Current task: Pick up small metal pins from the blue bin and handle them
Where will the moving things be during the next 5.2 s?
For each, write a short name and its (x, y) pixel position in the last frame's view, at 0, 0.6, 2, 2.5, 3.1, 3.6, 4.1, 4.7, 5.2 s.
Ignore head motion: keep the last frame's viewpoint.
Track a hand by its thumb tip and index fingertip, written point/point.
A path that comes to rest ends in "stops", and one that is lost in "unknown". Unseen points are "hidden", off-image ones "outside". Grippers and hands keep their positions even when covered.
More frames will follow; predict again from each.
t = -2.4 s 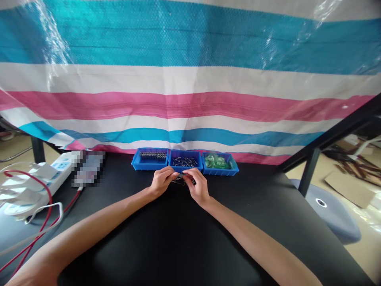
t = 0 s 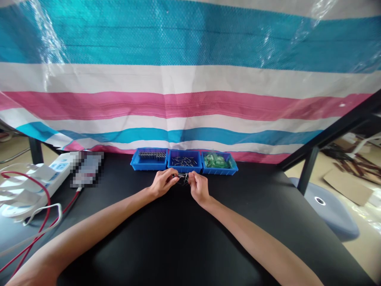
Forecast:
left hand: (178, 178)/(178, 177) (178, 178)/(180, 178) (178, 175)/(178, 173) (176, 174)/(176, 172) (176, 173)/(176, 171) (176, 174)/(177, 172) (175, 172)/(177, 169) stops
right hand: (190, 174)/(190, 185) (189, 174)/(190, 186) (187, 174)/(185, 179) (187, 175)/(185, 172) (186, 178)/(180, 176) stops

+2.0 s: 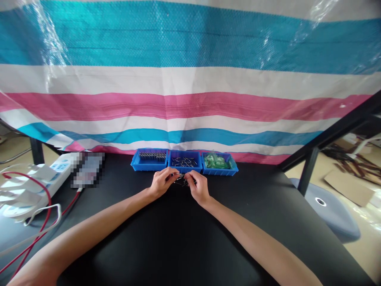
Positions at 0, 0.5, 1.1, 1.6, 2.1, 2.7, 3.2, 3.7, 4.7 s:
right hand: (187, 175)/(185, 180) (187, 176)/(185, 173) (186, 179)/(180, 176) (187, 178)/(181, 177) (187, 178)/(181, 177) (187, 178)/(181, 177) (187, 178)/(181, 176) (183, 178)/(181, 179) (186, 175)/(184, 171)

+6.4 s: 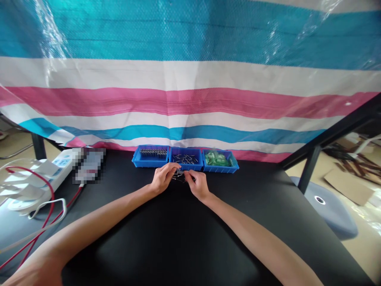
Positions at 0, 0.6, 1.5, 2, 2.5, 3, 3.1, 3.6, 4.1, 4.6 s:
right hand: (185, 172)/(188, 182) (186, 172)/(188, 182) (186, 172)/(184, 177) (186, 173)/(183, 174) (187, 172)/(181, 167) (183, 176)/(180, 178) (184, 176)/(181, 179) (184, 174)/(181, 175) (183, 176)/(180, 174) (190, 169)/(187, 168)

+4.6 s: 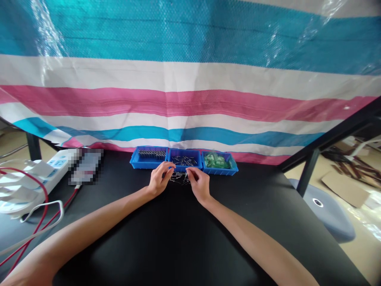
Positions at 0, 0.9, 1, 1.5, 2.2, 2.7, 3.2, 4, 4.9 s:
small metal pins: (186, 176) (178, 178) (178, 176) stops
left hand: (172, 170)/(175, 167) (171, 170)/(175, 168) (173, 170)/(176, 168) (179, 175)/(176, 176) (173, 170)/(178, 167) (174, 171)/(176, 172) (178, 176)/(179, 170) (177, 174)/(180, 172) (174, 173)/(179, 169)
right hand: (189, 171)/(186, 170) (179, 180)/(178, 183) (181, 178)/(179, 181) (184, 176)/(181, 175) (183, 176)/(181, 179) (185, 175)/(182, 179) (185, 176)/(181, 173) stops

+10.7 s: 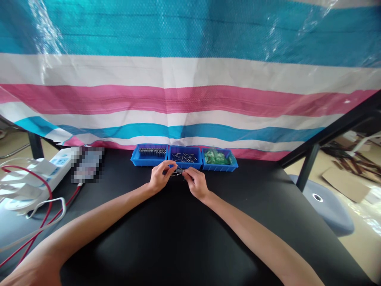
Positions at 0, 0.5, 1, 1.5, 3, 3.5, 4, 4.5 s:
left hand: (175, 168)/(175, 163) (175, 168)/(176, 164) (177, 169)/(178, 165) (178, 170)/(178, 168) (176, 170)/(176, 167) (179, 170)/(181, 164) (176, 169)/(174, 173) (175, 167)/(176, 170)
right hand: (184, 173)/(182, 176) (183, 174)/(181, 178) (183, 173)/(181, 177) (183, 173)/(179, 173) (180, 179)/(179, 182) (188, 172)/(187, 179) (182, 177)/(179, 181) (191, 165)/(188, 160)

